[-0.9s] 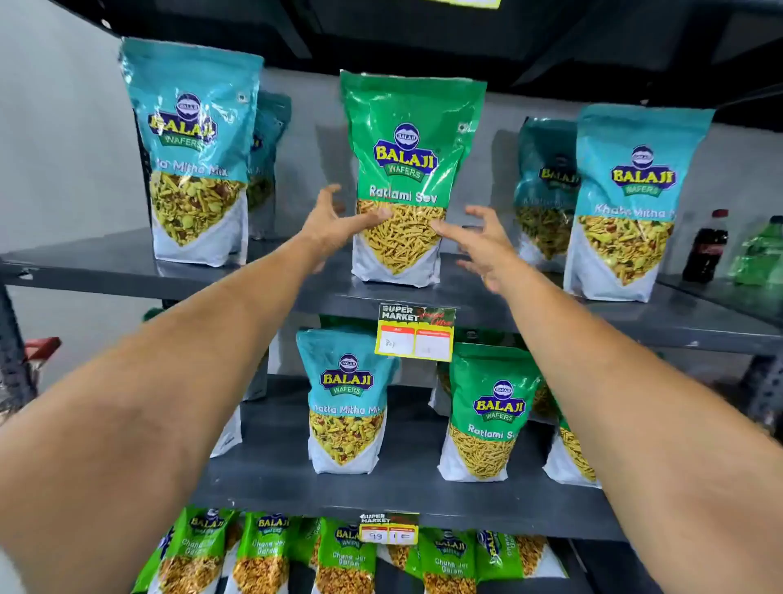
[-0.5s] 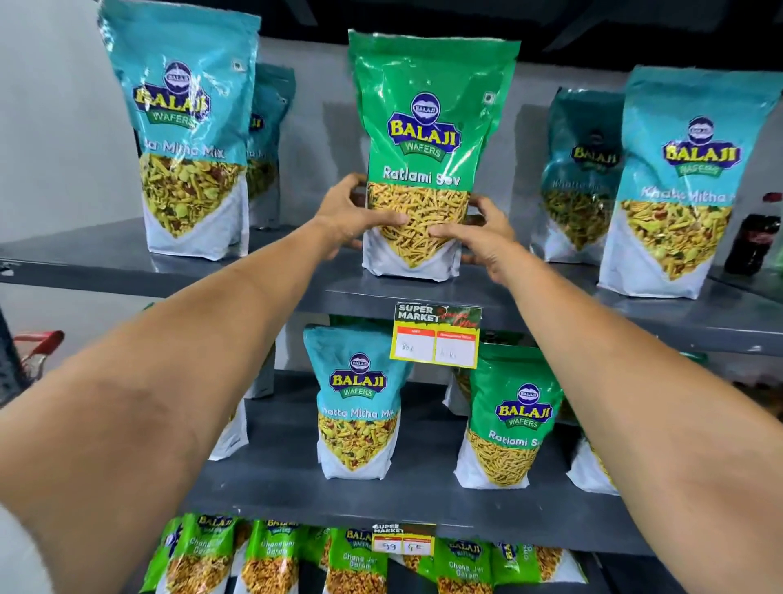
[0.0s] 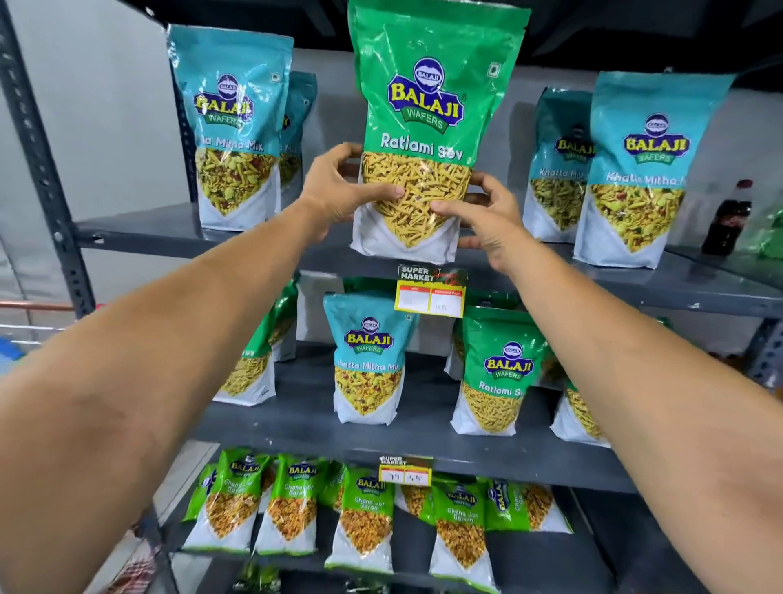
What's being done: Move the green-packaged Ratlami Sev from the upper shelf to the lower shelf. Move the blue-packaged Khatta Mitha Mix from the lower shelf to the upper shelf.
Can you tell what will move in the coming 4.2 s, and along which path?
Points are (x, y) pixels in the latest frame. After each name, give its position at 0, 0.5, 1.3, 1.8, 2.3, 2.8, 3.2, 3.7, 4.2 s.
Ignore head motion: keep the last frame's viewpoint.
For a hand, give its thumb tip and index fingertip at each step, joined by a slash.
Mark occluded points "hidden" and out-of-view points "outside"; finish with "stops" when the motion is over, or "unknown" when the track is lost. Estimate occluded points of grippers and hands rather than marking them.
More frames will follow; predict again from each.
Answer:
green Ratlami Sev snack bag: (422, 132) (335, 275) (285, 353) stops
blue Khatta Mitha Mix snack bag: (368, 358) (368, 358) (368, 358) (368, 358) (368, 358) (380, 351) (388, 363) (395, 391) (425, 216)
left hand: (404, 193)/(376, 163) (320, 357)/(286, 305) (277, 399)/(259, 369) (320, 425)/(301, 423) (365, 404)/(340, 389) (376, 400)/(348, 371) (382, 418)/(358, 382) (392, 473)/(346, 392) (419, 292)/(371, 245)
right hand: (430, 205)/(455, 180) (345, 365)/(378, 317) (297, 398)/(319, 380) (343, 422)/(361, 412) (375, 403)/(407, 384) (385, 408)/(404, 381) (395, 422)/(416, 394) (406, 468)/(432, 420) (439, 300)/(462, 268)

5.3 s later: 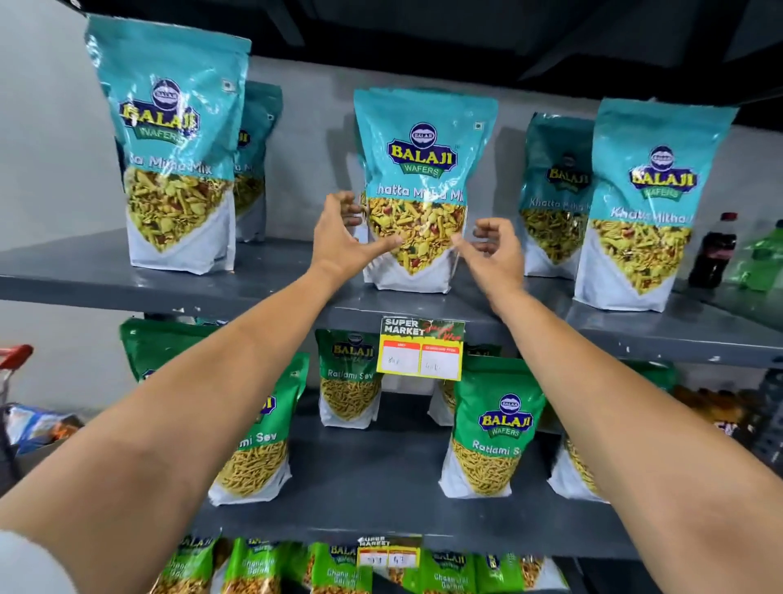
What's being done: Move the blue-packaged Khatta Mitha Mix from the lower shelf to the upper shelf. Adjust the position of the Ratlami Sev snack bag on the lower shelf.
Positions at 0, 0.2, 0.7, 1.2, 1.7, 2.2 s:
green Ratlami Sev snack bag: (259, 431) (259, 431) (259, 431) (259, 431) (246, 408) (345, 379)
left hand: (402, 237)/(356, 203) (387, 244)/(344, 215) (322, 442)/(295, 419) (234, 484)/(179, 451) (250, 471)/(210, 441) (343, 443)/(314, 414)
right hand: (451, 236)/(474, 228) (455, 256)/(470, 252) (401, 450)/(415, 443) (281, 515)/(319, 464) (249, 479)/(282, 450) (344, 447)/(374, 425)

